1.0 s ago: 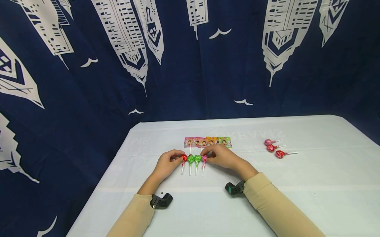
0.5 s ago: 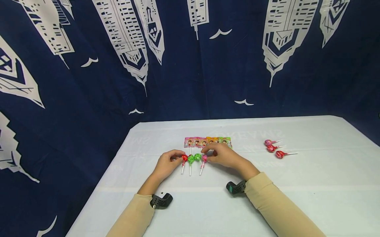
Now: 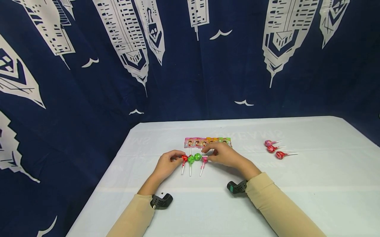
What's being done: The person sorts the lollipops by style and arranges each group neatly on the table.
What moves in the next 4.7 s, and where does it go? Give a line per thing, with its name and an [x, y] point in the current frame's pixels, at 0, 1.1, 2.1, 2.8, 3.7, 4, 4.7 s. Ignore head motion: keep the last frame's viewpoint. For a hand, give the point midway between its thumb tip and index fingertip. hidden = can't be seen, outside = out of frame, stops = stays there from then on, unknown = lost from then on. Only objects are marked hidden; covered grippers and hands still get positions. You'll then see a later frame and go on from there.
right hand: [209, 156] [205, 161] [216, 150] [238, 149] [263, 143] [271, 144] [280, 149]

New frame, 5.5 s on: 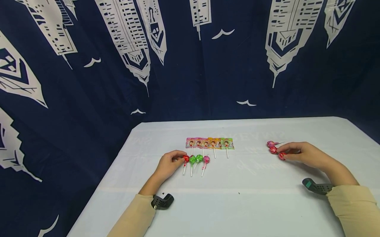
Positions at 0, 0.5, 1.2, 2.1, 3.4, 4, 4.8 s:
red round lollipop: [282, 156] [282, 156] [283, 154] [272, 149] [249, 156] [234, 161] [217, 160]
right hand: [283, 155] [282, 156] [282, 155] [272, 151] [251, 156] [238, 162] [222, 161]

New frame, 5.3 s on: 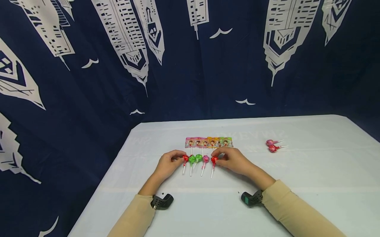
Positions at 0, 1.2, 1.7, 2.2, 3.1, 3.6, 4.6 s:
right hand: [218, 160] [217, 158] [224, 147] [243, 134] [267, 132] [273, 137] [273, 141]

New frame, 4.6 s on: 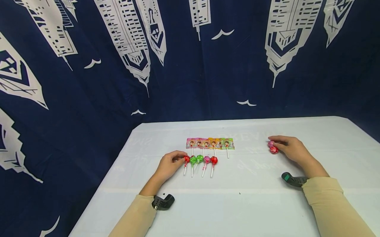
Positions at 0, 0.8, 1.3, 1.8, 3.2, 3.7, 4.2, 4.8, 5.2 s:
pink round lollipop: [271, 144] [273, 142] [274, 136] [271, 134] [247, 143] [240, 149] [232, 154] [226, 159] [222, 161]
right hand: [275, 142] [275, 140] [275, 134] [273, 131] [251, 142] [243, 148] [236, 155] [229, 160] [226, 160]

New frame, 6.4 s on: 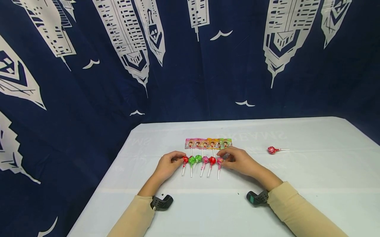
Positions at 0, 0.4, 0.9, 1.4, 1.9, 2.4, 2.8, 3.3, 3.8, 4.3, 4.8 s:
red and white round lollipop: [271, 150] [271, 150] [271, 150] [271, 150] [271, 150] [271, 150] [271, 150] [271, 149] [271, 149] [270, 149] [265, 145]
right hand: [224, 160] [230, 155] [239, 147] [250, 143] [258, 142] [267, 143] [270, 147] [272, 150] [272, 151] [271, 150] [266, 146]

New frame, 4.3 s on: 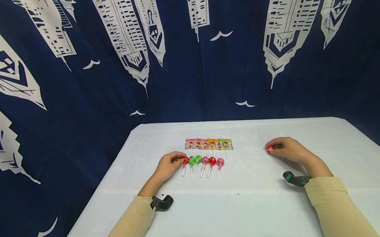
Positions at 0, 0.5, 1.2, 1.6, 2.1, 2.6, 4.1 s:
red and white round lollipop: [270, 149] [265, 146] [259, 146] [253, 148] [247, 152] [241, 157] [228, 162]
right hand: [271, 150] [266, 147] [259, 148] [256, 149] [251, 151] [244, 156] [231, 162]

